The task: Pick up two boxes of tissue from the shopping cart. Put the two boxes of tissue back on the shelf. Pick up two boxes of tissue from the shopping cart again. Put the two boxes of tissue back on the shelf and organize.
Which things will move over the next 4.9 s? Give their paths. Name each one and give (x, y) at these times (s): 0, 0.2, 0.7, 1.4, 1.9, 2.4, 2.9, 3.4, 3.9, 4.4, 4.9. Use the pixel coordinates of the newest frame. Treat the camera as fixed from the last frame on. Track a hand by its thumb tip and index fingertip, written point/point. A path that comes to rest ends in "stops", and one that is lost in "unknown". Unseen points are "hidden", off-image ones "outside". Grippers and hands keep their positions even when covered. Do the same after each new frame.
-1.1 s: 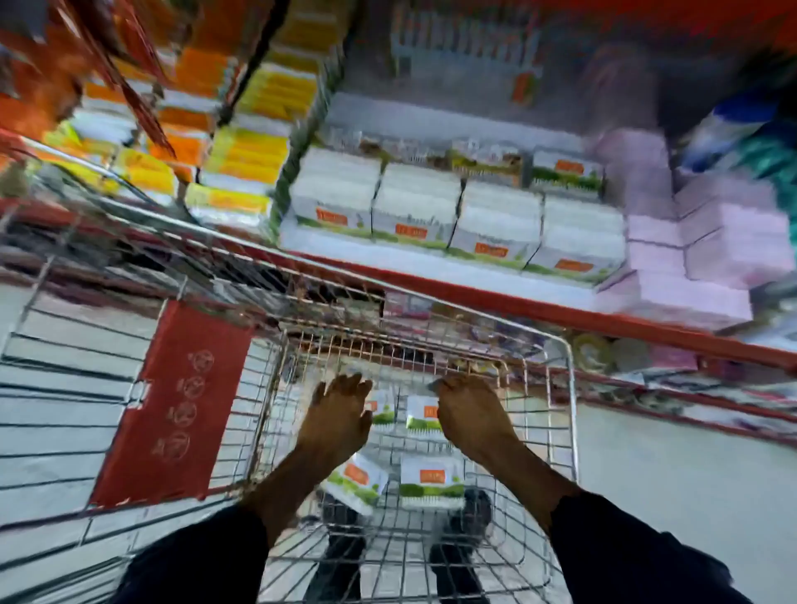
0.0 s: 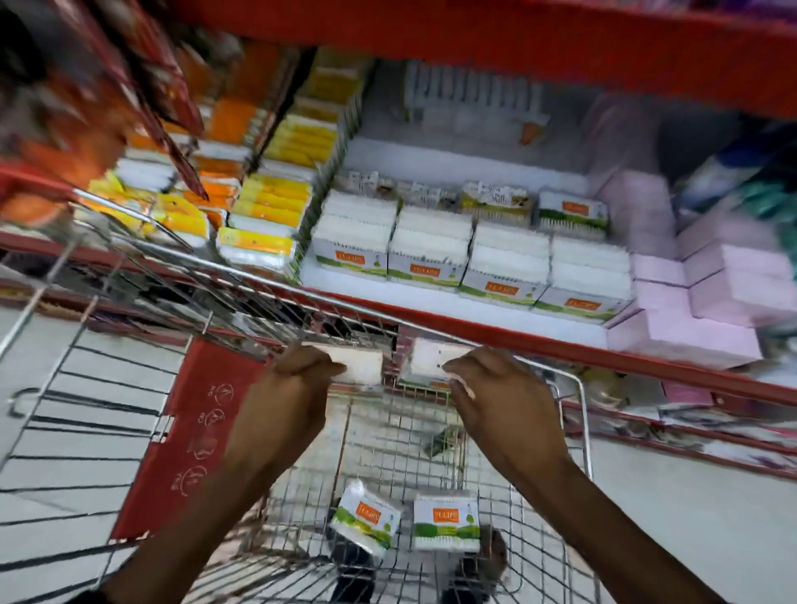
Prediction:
white and green tissue box: (347, 367) (334, 302) (346, 262) (349, 270) (340, 267) stops
white and green tissue box: (437, 362) (436, 304) (413, 272) (410, 277) (424, 282) stops
white and green tissue box: (366, 517) (366, 517) (366, 517) (366, 517) (366, 517) (373, 519) (381, 447) (465, 336) (547, 294) (524, 300) (517, 301)
white and green tissue box: (446, 522) (446, 522) (446, 522) (446, 522) (446, 522) (439, 515) (444, 444) (567, 336) (605, 306) (576, 311) (571, 314)
left hand: (317, 391)/(341, 371) (294, 317)/(317, 296) (316, 260)/(340, 248) (320, 273)/(344, 258) (354, 407)/(366, 391) (364, 501)/(376, 484) (342, 453)/(378, 436) (414, 361)/(450, 334) (510, 304)/(540, 283) (497, 309)/(524, 291) (502, 310)/(525, 293)
right hand: (456, 396)/(446, 374) (462, 334)/(456, 309) (437, 284)/(427, 267) (427, 288)/(416, 273) (446, 410)/(436, 389) (442, 493)/(439, 483) (469, 466)/(454, 451) (600, 363)/(589, 340) (643, 332)/(627, 306) (608, 338)/(593, 307) (596, 327)/(579, 302)

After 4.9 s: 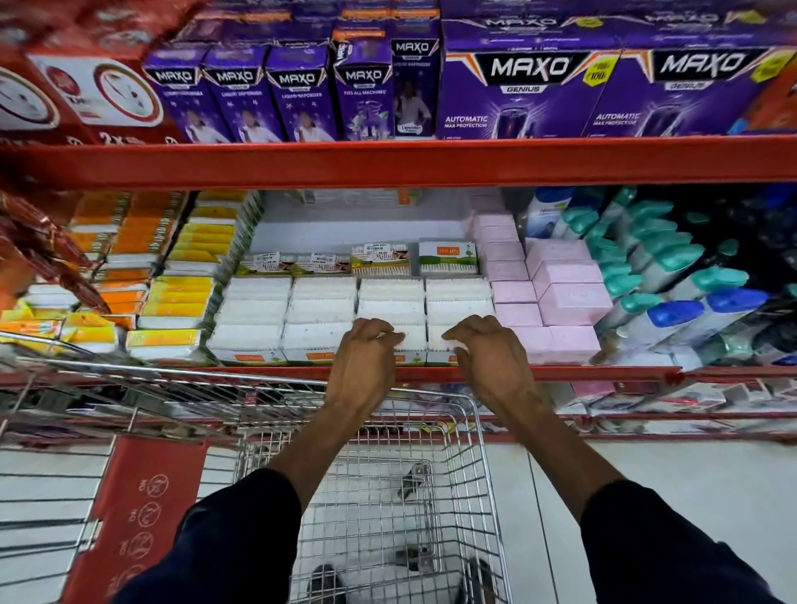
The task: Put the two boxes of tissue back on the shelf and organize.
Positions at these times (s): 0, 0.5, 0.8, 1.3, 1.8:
white and green tissue box: (452, 344) (472, 343) stops
left hand: (382, 356)/(400, 336) (323, 354)/(336, 325) (313, 348)/(331, 332) (313, 348)/(325, 330) (272, 359)/(287, 338)
right hand: (462, 353)/(445, 335) (424, 355)/(408, 336) (422, 349)/(401, 336) (402, 352)/(392, 331) (374, 355)/(359, 331)

